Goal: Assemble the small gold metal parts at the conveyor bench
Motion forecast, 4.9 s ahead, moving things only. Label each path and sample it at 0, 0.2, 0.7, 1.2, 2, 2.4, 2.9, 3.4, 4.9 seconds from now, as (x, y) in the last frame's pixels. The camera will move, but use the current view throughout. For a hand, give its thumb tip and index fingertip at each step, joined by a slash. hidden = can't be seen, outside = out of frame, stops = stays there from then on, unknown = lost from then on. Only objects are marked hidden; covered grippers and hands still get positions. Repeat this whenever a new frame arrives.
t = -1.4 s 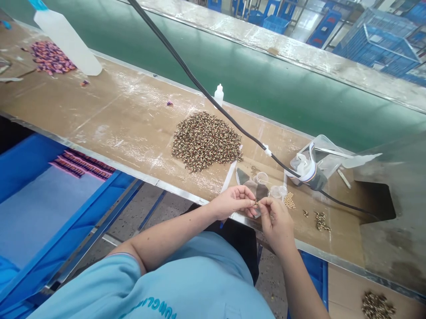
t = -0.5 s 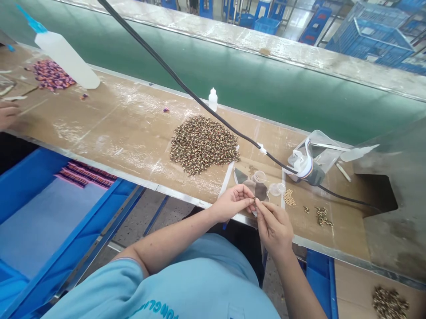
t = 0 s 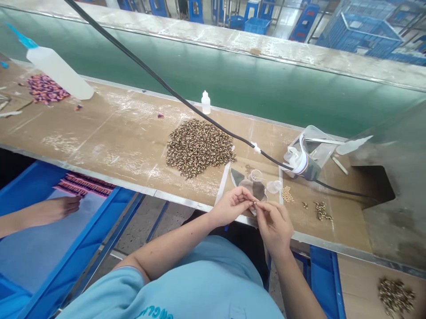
small gold metal cap: (254, 203) (254, 203) (256, 204) (254, 199) (262, 197) (262, 199) (263, 198) (261, 196) (258, 208)
left hand: (258, 204)/(251, 201) (257, 203)/(251, 201) (258, 205)/(254, 203) (250, 200)/(251, 202) (257, 198)/(261, 203) (258, 200)/(263, 204) (258, 200)/(264, 202) (255, 195)/(258, 197) (262, 209)/(256, 207)
right hand: (259, 207)/(257, 205) (259, 209)/(255, 205) (261, 210)/(258, 206) (262, 204)/(265, 201) (267, 204)/(262, 199) (267, 203)/(260, 199) (267, 203)/(261, 201) (265, 204)/(263, 199) (261, 211)/(261, 213)

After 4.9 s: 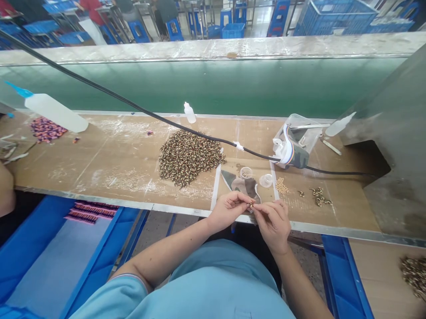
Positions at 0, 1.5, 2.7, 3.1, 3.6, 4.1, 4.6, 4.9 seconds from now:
small gold metal cap: (251, 205) (253, 191) (253, 192) (253, 192) (254, 192) (253, 197) stops
left hand: (253, 205)/(249, 204) (247, 193)/(254, 197) (248, 194)/(254, 197) (249, 195)/(254, 197) (248, 194)/(254, 197) (253, 198)/(246, 195) (254, 199)/(250, 198) (255, 200)/(250, 199)
right hand: (255, 208)/(255, 209) (258, 195)/(253, 193) (259, 195)/(253, 191) (259, 195)/(253, 192) (259, 195)/(253, 193) (257, 200)/(256, 198) (256, 204)/(252, 200) (256, 205)/(252, 201)

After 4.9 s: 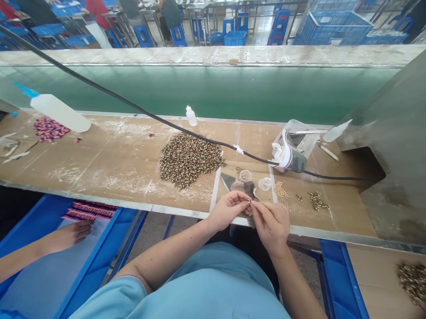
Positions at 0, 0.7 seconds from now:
left hand: (253, 203)/(249, 202) (255, 207)/(248, 212)

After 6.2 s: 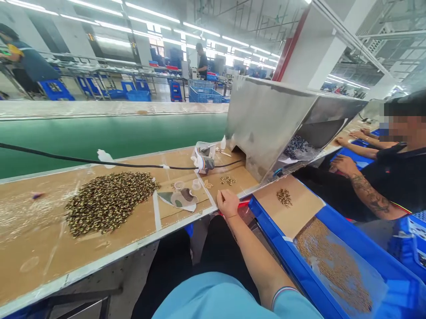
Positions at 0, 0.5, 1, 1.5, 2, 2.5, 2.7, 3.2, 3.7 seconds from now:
right hand: (219, 191)/(220, 199) (219, 191)/(220, 200) (219, 191)/(220, 200) (220, 192)/(220, 201) (218, 192)/(216, 194) (220, 183)/(217, 183) (218, 184)/(218, 188) (211, 186)/(213, 190) (213, 186)/(214, 191)

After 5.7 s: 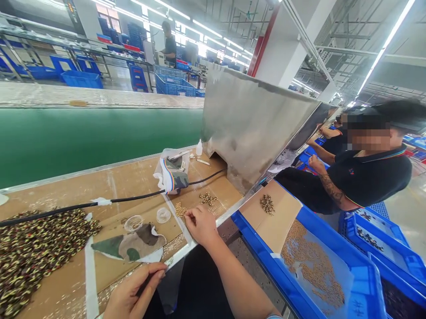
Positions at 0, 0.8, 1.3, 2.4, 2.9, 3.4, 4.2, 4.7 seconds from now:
small gold metal cap: (167, 266) (139, 248) (139, 248) (139, 249) (139, 249) (140, 248) stops
tiny gold pin: (184, 214) (151, 240) (143, 247) stops
left hand: (162, 277)/(165, 270) (135, 248)/(145, 247) (137, 246)/(143, 250) (134, 248)/(142, 252) (135, 248)/(142, 253) (140, 249)/(144, 251) (139, 249)/(143, 253) (142, 251)/(148, 249)
right hand: (188, 218)/(185, 218) (151, 243)/(154, 243) (144, 250)/(144, 249) (145, 250)/(145, 250) (144, 250)/(142, 250) (144, 249)/(144, 249) (146, 251)/(142, 251) (146, 249)/(146, 249)

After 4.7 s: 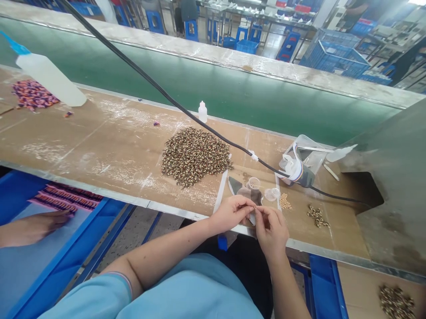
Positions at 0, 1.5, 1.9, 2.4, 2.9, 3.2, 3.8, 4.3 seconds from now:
tiny gold pin: (256, 208) (256, 209) (256, 209) (257, 209) (260, 208) (259, 207) (265, 202) (273, 202)
small gold metal cap: hidden hidden hidden hidden hidden hidden (193, 179) (255, 206)
left hand: (254, 209)/(255, 211) (252, 208)/(254, 213) (251, 209)/(254, 213) (251, 209)/(257, 212) (252, 210)/(258, 211) (210, 195)/(216, 195) (191, 178)/(195, 180) (256, 205)/(254, 205)
right hand: (258, 211)/(256, 210) (258, 213)/(256, 211) (258, 213)/(255, 212) (259, 210)/(257, 211) (259, 211)/(258, 211) (259, 211)/(260, 210) (267, 205)/(266, 208) (274, 203)/(273, 205)

